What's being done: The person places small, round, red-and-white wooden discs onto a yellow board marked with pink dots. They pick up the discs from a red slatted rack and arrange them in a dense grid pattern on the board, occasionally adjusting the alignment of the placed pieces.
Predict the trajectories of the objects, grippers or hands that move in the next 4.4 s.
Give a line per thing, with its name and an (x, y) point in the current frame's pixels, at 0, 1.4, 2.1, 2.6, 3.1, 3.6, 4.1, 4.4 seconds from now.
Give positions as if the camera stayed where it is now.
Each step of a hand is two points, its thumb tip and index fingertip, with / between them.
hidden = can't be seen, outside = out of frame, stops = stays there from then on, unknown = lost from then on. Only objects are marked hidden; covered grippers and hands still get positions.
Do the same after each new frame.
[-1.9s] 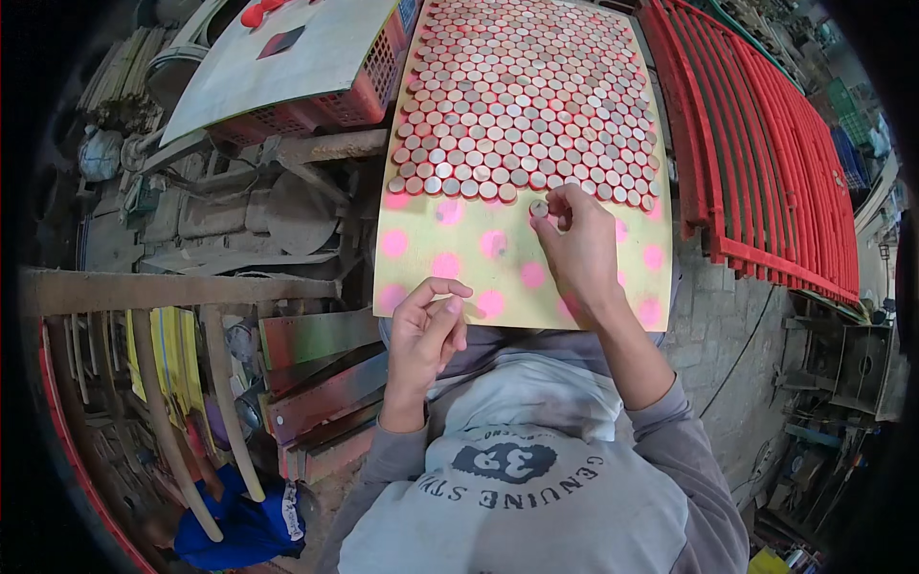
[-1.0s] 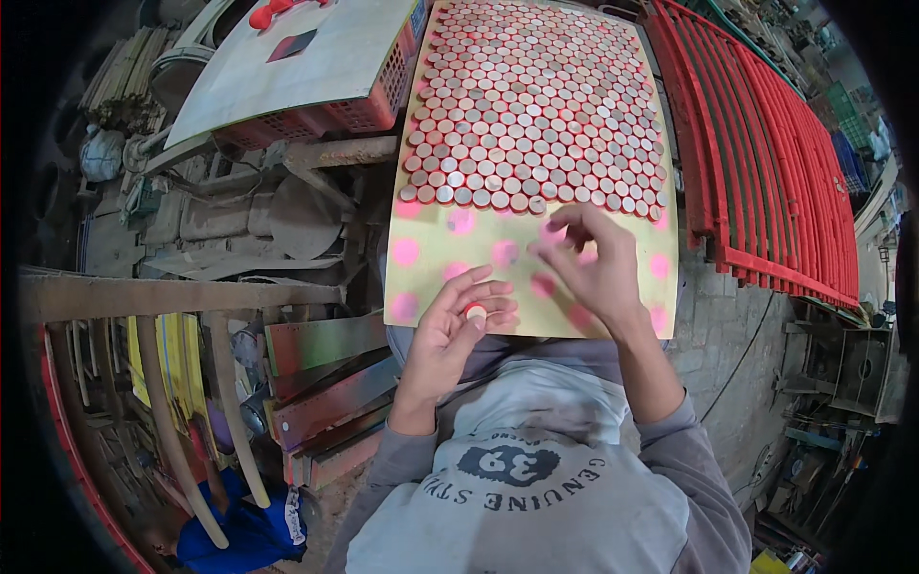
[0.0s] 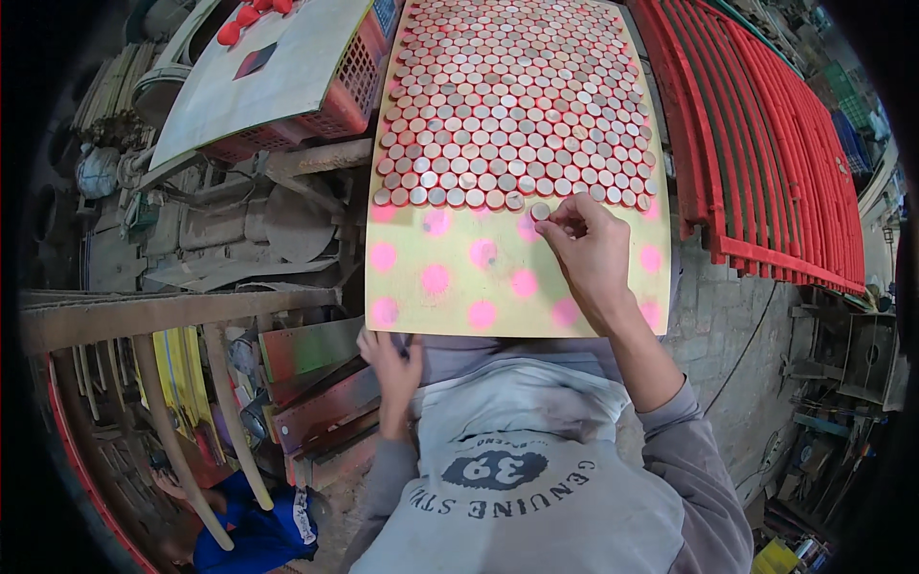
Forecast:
left hand: (401, 324)/(390, 307) (391, 274)/(376, 268) (390, 276)/(375, 270) (391, 276)/(375, 271) (391, 278)/(376, 273) (388, 289)/(375, 282) (305, 328)/(299, 316) (315, 341)/(303, 328)
right hand: (539, 227)/(559, 220) (473, 212)/(481, 140) (444, 210)/(465, 130) (427, 220)/(446, 132) (420, 213)/(435, 135) (716, 158)/(742, 111) (773, 151)/(788, 165) (768, 147)/(779, 157)

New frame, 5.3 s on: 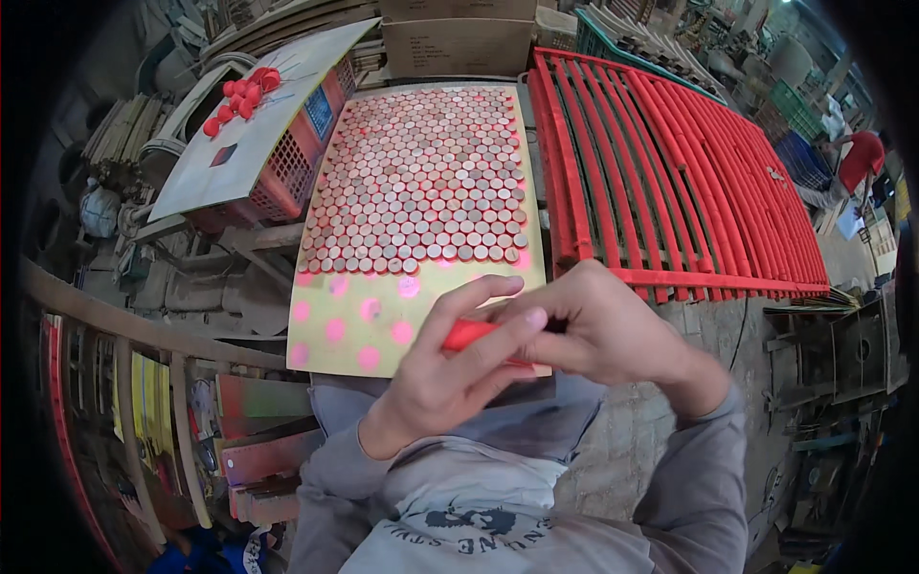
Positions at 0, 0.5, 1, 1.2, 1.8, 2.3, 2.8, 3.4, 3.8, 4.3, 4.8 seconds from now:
stack of red wooden discs: (474, 336) (453, 375) (383, 337) (368, 341) (359, 343) (397, 350) (390, 364) (344, 353) (361, 354) (380, 351) (423, 363)
red-and-white wooden disc: hidden hidden hidden hidden (428, 288) (418, 344) (410, 352) (432, 278) stops
left hand: (533, 378)/(540, 312) (463, 385)/(455, 353) (399, 347)/(389, 322) (380, 349)/(372, 322) (373, 348)/(366, 324) (423, 361)/(421, 331) (416, 374)/(412, 343) (364, 357)/(359, 332) (382, 360)/(378, 331) (400, 364)/(399, 337) (441, 377)/(449, 361)
right hand: (509, 345)/(506, 333) (462, 353)/(455, 354) (501, 309)/(461, 330) (451, 340)/(423, 363) (432, 302)/(436, 285) (432, 361)/(427, 334) (422, 367)/(416, 348) (453, 293)/(462, 272) (472, 301)/(481, 270) (467, 306)/(484, 274) (444, 388)/(444, 350)

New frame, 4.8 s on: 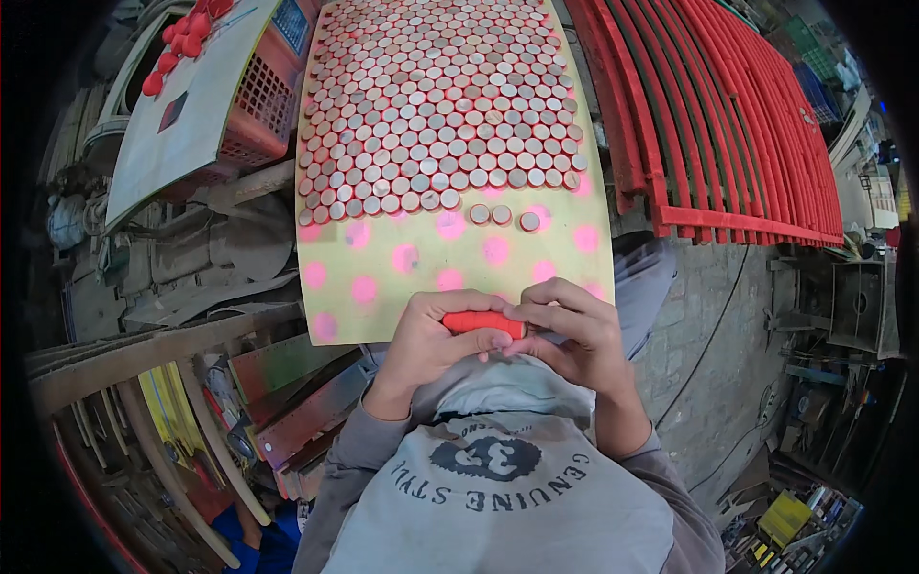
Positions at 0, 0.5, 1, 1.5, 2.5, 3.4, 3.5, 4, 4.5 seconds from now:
stack of red wooden discs: (482, 324) (483, 318) (484, 311) (492, 317) (495, 333) (486, 313) (482, 316) (465, 317) (470, 320)
red-and-white wooden disc: hidden hidden hidden hidden hidden (531, 267) (539, 253) (544, 235) (541, 227)
left hand: (505, 338)/(509, 314) (509, 325)/(517, 304) (512, 318)/(517, 295) (517, 325)/(514, 311) (505, 344)/(506, 310) (494, 325)/(501, 298) (490, 326)/(496, 298) (472, 329)/(478, 300) (477, 330)/(483, 301)
right hand: (512, 352)/(511, 311) (514, 341)/(508, 302) (516, 334)/(513, 298) (522, 340)/(521, 304) (522, 356)/(511, 323) (551, 271)/(552, 253) (555, 252)/(559, 234) (581, 239)/(580, 214) (574, 237)/(574, 215)

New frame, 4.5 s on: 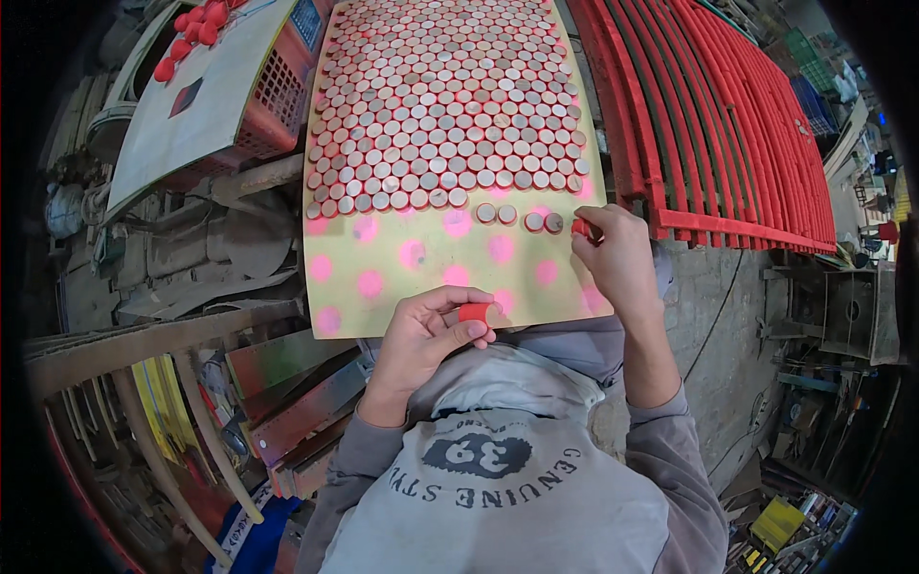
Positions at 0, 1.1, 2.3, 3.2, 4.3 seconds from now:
stack of red wooden discs: (475, 314) (461, 300) hidden hidden (455, 241)
red-and-white wooden disc: (485, 212) (485, 212) (477, 198) stops
red-and-white wooden disc: (507, 214) (507, 214) (507, 214) (496, 195) (494, 196)
red-and-white wooden disc: (534, 221) (534, 221) (534, 221) (517, 194) (515, 194)
red-and-white wooden disc: (554, 222) (554, 222) (554, 222) (536, 205) (535, 195)
red-and-white wooden disc: (579, 225) (565, 211) (565, 211) (565, 211) (556, 199)
red-and-white wooden disc: hidden (583, 221) (568, 209) stops
red-and-white wooden disc: hidden (592, 231) (532, 248) (527, 237) (531, 239)
left hand: (483, 324)/(488, 297) (491, 298)/(483, 296) (485, 227)/(483, 217) (498, 224)/(496, 210) (476, 219)/(477, 207)
right hand: (576, 238)/(576, 217) (579, 238)/(595, 221) (519, 263)/(537, 234) (513, 249)/(531, 226) (516, 248)/(536, 225)

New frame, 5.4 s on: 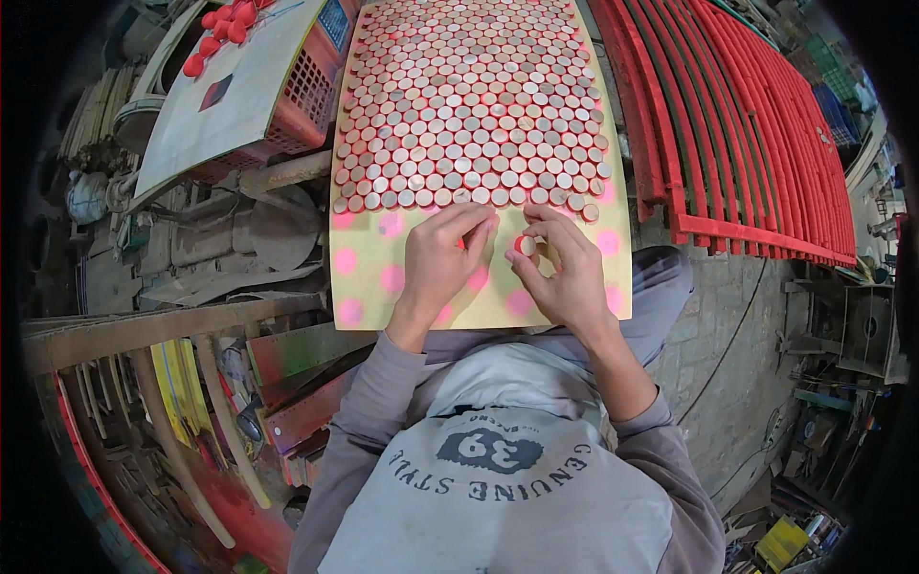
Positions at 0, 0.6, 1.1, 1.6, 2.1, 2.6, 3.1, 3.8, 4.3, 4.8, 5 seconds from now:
stack of red wooden discs: (461, 244) (465, 252) (480, 256) (496, 260) (512, 264) (513, 249) (519, 245) stops
red-and-white wooden disc: (526, 245) (597, 230) (605, 209) (612, 206) (607, 205) (610, 201) (610, 201) hidden hidden hidden hidden
left hand: (487, 220)/(488, 209) (499, 235)/(492, 236) (539, 239)/(544, 210) (551, 245)/(560, 207) (545, 270)/(550, 240) (517, 266)/(516, 234) (506, 258)/(486, 216) (507, 210)/(482, 144) (507, 206)/(480, 138) (489, 205)/(467, 139) (491, 205)/(468, 140)
right hand: (510, 255)/(529, 233) (582, 239)/(599, 222) (590, 213)/(607, 200) (599, 215)/(615, 198) (601, 215)/(618, 192) (585, 235)/(600, 215) (548, 257)/(563, 227) (563, 209)/(596, 167) (564, 205)/(594, 166) (579, 215)/(612, 173) (578, 208)/(610, 170)

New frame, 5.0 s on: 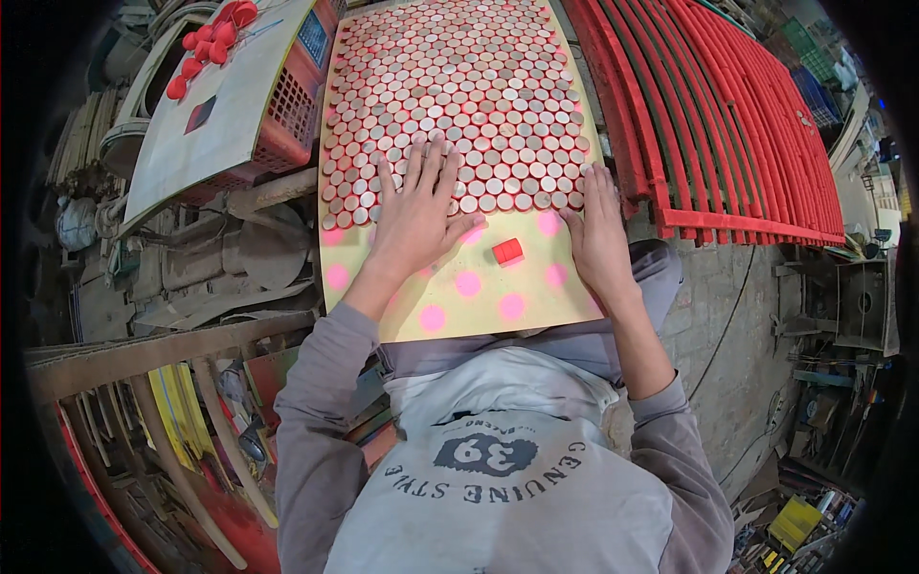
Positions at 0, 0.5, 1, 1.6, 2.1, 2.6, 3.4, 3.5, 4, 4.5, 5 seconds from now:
left hand: (476, 213)/(449, 150) (479, 215)/(449, 149) (490, 221)/(450, 149) (505, 215)/(448, 143) (507, 223)/(448, 141) (441, 231)/(415, 152) (478, 218)/(451, 145) (479, 221)/(449, 143) (449, 227)/(428, 143) (455, 222)/(429, 140) (415, 221)/(376, 142)
right hand: (563, 210)/(591, 170) (570, 210)/(596, 169) (565, 210)/(593, 168) (543, 214)/(587, 160) (538, 210)/(582, 153) (535, 223)/(542, 184) (501, 216)/(500, 189) (501, 220)/(500, 188) (546, 217)/(580, 150) (539, 208)/(573, 147) (554, 223)/(602, 161)

